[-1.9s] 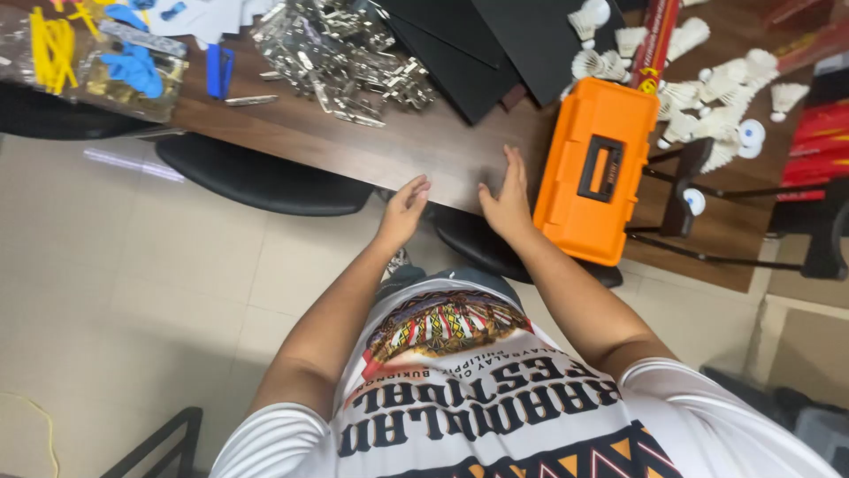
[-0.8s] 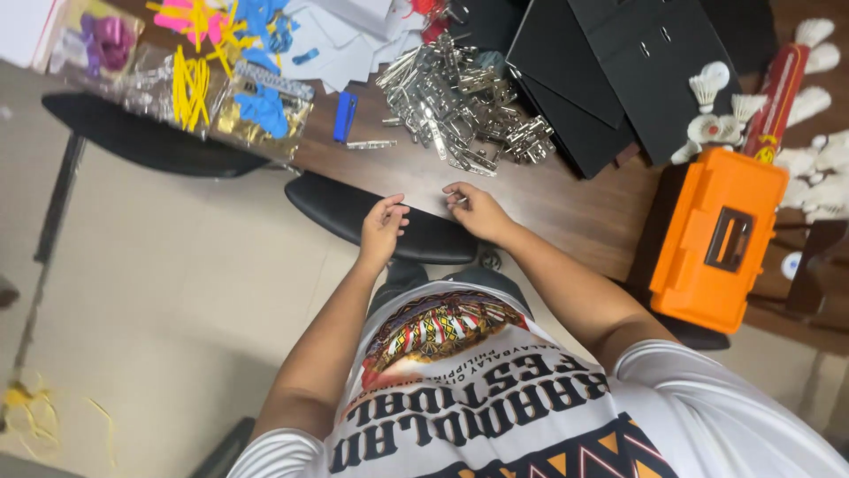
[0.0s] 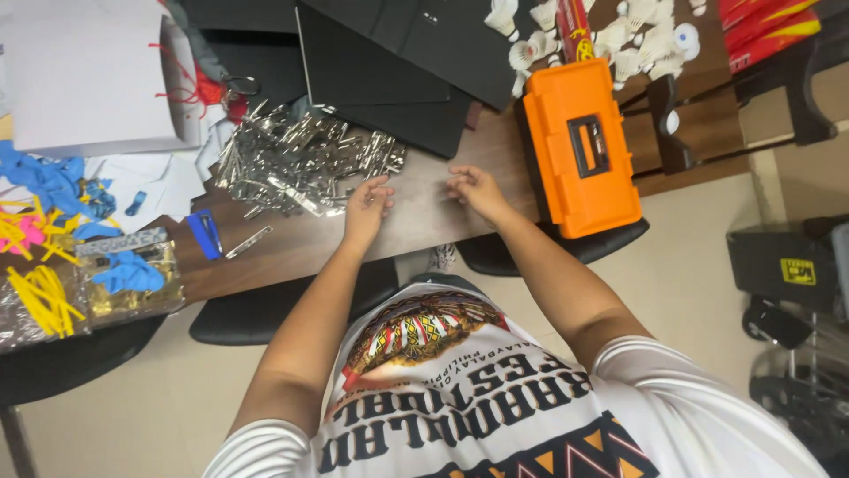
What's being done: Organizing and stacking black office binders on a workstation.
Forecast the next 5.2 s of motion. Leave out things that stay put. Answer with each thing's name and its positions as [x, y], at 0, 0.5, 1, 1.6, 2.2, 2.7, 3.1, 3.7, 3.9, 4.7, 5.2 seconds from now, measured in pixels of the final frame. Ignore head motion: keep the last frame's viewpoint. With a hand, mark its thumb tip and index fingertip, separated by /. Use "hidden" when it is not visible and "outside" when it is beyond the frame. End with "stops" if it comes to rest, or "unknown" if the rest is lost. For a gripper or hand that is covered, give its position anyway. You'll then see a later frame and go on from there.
black lever arch binder: [411, 33] [404, 20] [401, 19] [379, 38] [344, 105] [375, 102] [437, 103] [469, 136] [437, 165] [480, 191] [520, 198]
left hand: [384, 191]/[386, 178] [384, 138]/[384, 126] [374, 138]/[371, 125] [358, 100]/[353, 97] [303, 173]/[296, 157] [362, 200]/[357, 201] [416, 223]/[424, 175] [404, 195]/[384, 170] [320, 166]/[300, 134] [362, 214]/[362, 199] [428, 230]/[421, 212]
right hand: [455, 183]/[450, 171] [487, 97]/[486, 100] [484, 95]/[479, 98] [493, 137]/[484, 137] [506, 158]/[490, 154] [485, 161]/[465, 124] [419, 203]/[441, 157] [475, 222]/[474, 211] [468, 241]/[467, 204] [559, 183]/[549, 158] [601, 182]/[568, 171]

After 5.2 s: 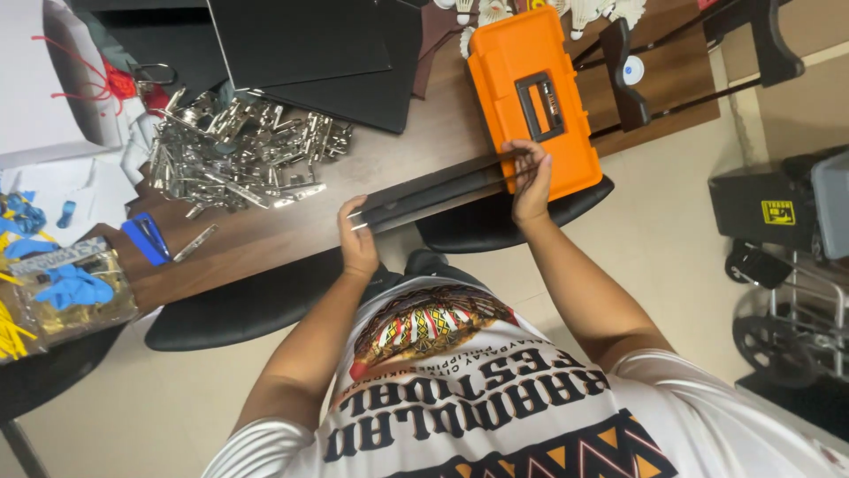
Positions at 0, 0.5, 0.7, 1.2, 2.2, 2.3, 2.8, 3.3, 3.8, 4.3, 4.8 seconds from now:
black lever arch binder: [435, 190] [420, 205] [421, 207] [418, 203] [413, 194] [414, 196] [418, 186] [382, 130] [399, 151] [392, 136] [398, 152]
left hand: [361, 225]/[359, 202] [345, 232]/[347, 214] [352, 239]/[338, 206] [364, 242]/[339, 212] [349, 205]/[345, 194] [347, 203]/[343, 193] [328, 199]/[323, 173] [326, 203]/[322, 167] [358, 228]/[326, 171] [365, 229]/[355, 202] [302, 216]/[334, 202]
right hand: [551, 154]/[516, 144] [529, 168]/[494, 176] [538, 170]/[496, 172] [548, 157]/[509, 172] [479, 157]/[493, 137] [472, 158]/[492, 137] [491, 135]/[500, 113] [490, 132]/[453, 131] [466, 148]/[441, 151] [500, 113]/[497, 97] [480, 105]/[485, 102]

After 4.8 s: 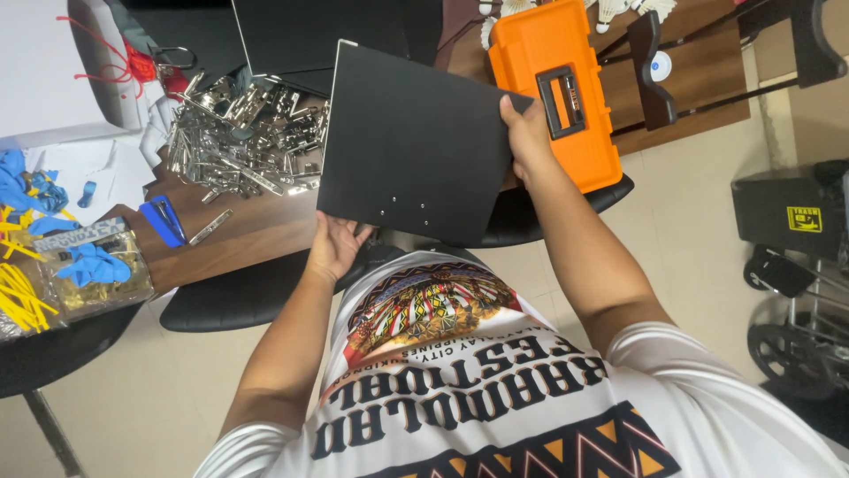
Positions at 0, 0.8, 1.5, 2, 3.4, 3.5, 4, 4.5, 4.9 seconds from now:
black lever arch binder: [418, 143] [418, 177] [420, 173] [427, 161] [425, 178] [425, 178] [425, 178] hidden hidden
black lever arch binder: [305, 29] [305, 29] [305, 29] [305, 29] outside outside [338, 28] [349, 125] [328, 98]
left hand: [317, 206]/[349, 192] [384, 220]/[377, 221] [376, 209]/[378, 216] [386, 197]/[371, 198] [328, 199]/[320, 184] [335, 195]/[330, 181] [309, 154]/[311, 144] [206, 100]/[245, 74] [258, 120]/[215, 59]
right hand: [504, 97]/[509, 94] [435, 162]/[453, 119] [432, 260]/[422, 209] [455, 214]/[444, 194] [404, 14]/[415, 21] [404, 10]/[412, 11] [475, 135]/[459, 134] [569, 174]/[536, 170] [601, 105]/[539, 129]

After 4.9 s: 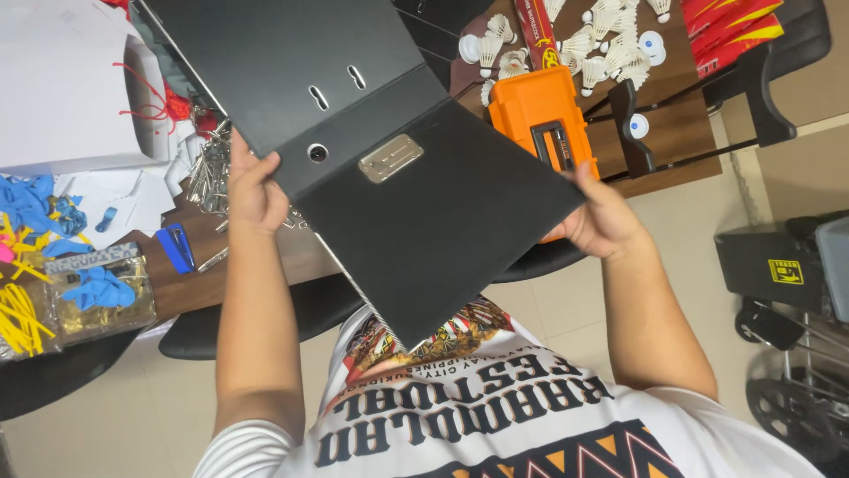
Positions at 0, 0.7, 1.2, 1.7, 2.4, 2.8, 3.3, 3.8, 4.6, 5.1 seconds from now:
black lever arch binder: [371, 146] [412, 164] [428, 207] [428, 202] [429, 195] [421, 196] [403, 224] stops
black lever arch binder: [380, 135] [380, 135] [380, 135] [380, 135] [380, 135] [380, 135] [376, 87] [382, 70] [373, 69] [382, 139]
left hand: [280, 159]/[248, 106] [350, 263]/[361, 220] [355, 244]/[362, 244] [375, 241]/[382, 249] [379, 225]/[371, 229] [379, 220]/[362, 222] [366, 210]/[347, 189] [344, 233]/[330, 212] [342, 177]/[336, 159] [254, 143]/[291, 132]
right hand: [586, 160]/[533, 178] [484, 162]/[489, 139] [476, 200]/[490, 199] [482, 198]/[498, 207] [458, 249]/[469, 209] [459, 240]/[465, 201] [433, 141]/[437, 135] [428, 117]/[434, 127] [453, 149]/[454, 151] [505, 199]/[491, 185]

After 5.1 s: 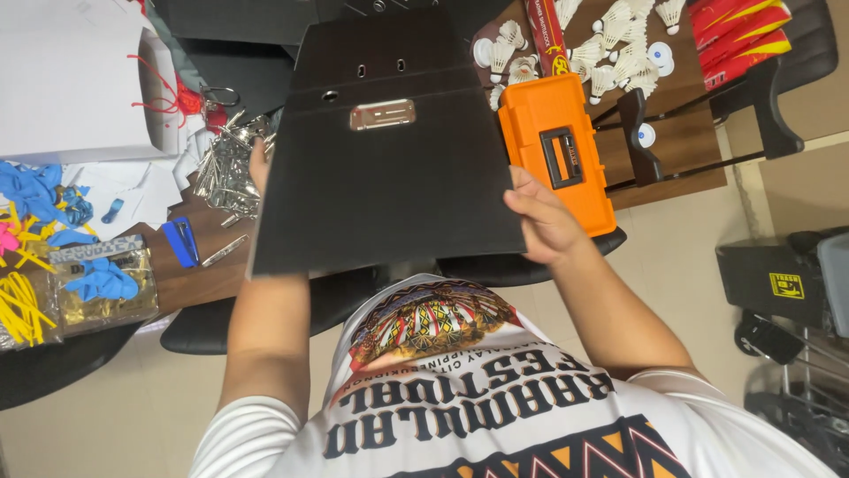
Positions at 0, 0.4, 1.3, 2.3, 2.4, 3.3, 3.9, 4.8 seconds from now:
black lever arch binder: [387, 133] [402, 140] [343, 69] [419, 127] [428, 168] [443, 202] [436, 183] [430, 182]
left hand: [259, 135]/[296, 126] [297, 121]/[319, 116] [345, 144]/[346, 142] [308, 194]/[275, 186] [307, 200]/[314, 188] [370, 210]/[364, 194] [369, 194]/[363, 179] [360, 198]/[375, 207]
right hand: [509, 192]/[496, 179] [571, 150]/[568, 155] [442, 110]/[437, 95] [501, 141]/[478, 146] [500, 159]/[479, 169] [512, 182]/[506, 189] [484, 207]/[506, 167] [507, 195]/[530, 155]

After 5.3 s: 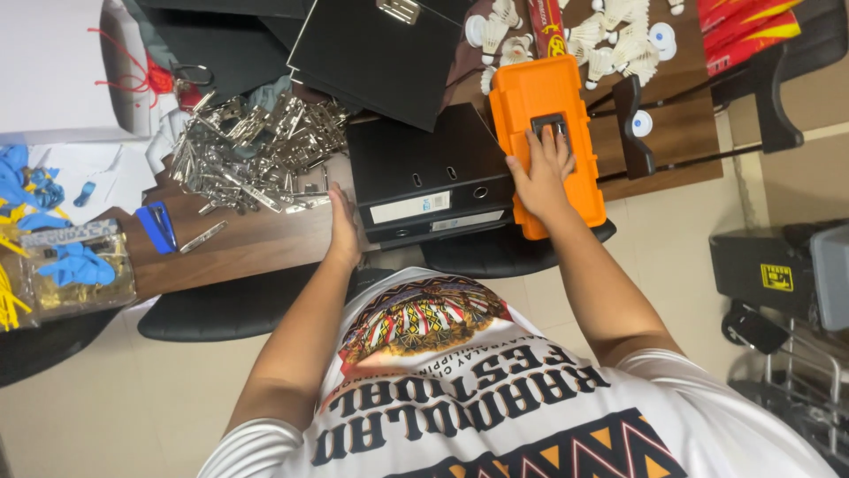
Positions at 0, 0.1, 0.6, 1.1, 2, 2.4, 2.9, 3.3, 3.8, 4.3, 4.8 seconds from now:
black lever arch binder: [381, 53] [381, 53] [381, 53] outside hidden hidden outside [354, 105] [352, 105] [396, 102] [413, 105]
left hand: [326, 193]/[338, 181] [326, 195]/[331, 184] [301, 222]/[295, 206] [301, 223]/[298, 209] [414, 91]/[338, 34] [439, 203]/[465, 143] [397, 193]/[404, 150] [364, 174]/[360, 159] [383, 176]/[381, 191] [341, 178]/[320, 190] [364, 175]/[359, 166]
right hand: [507, 163]/[530, 133] [491, 144]/[510, 110] [381, 105]/[383, 59] [422, 98]/[396, 65] [753, 41]/[767, 20] [618, 32]/[616, 7] [513, 43]/[497, 39] [455, 90]/[471, 84] [439, 227]/[408, 169] [483, 162]/[454, 133] [486, 148]/[465, 115]

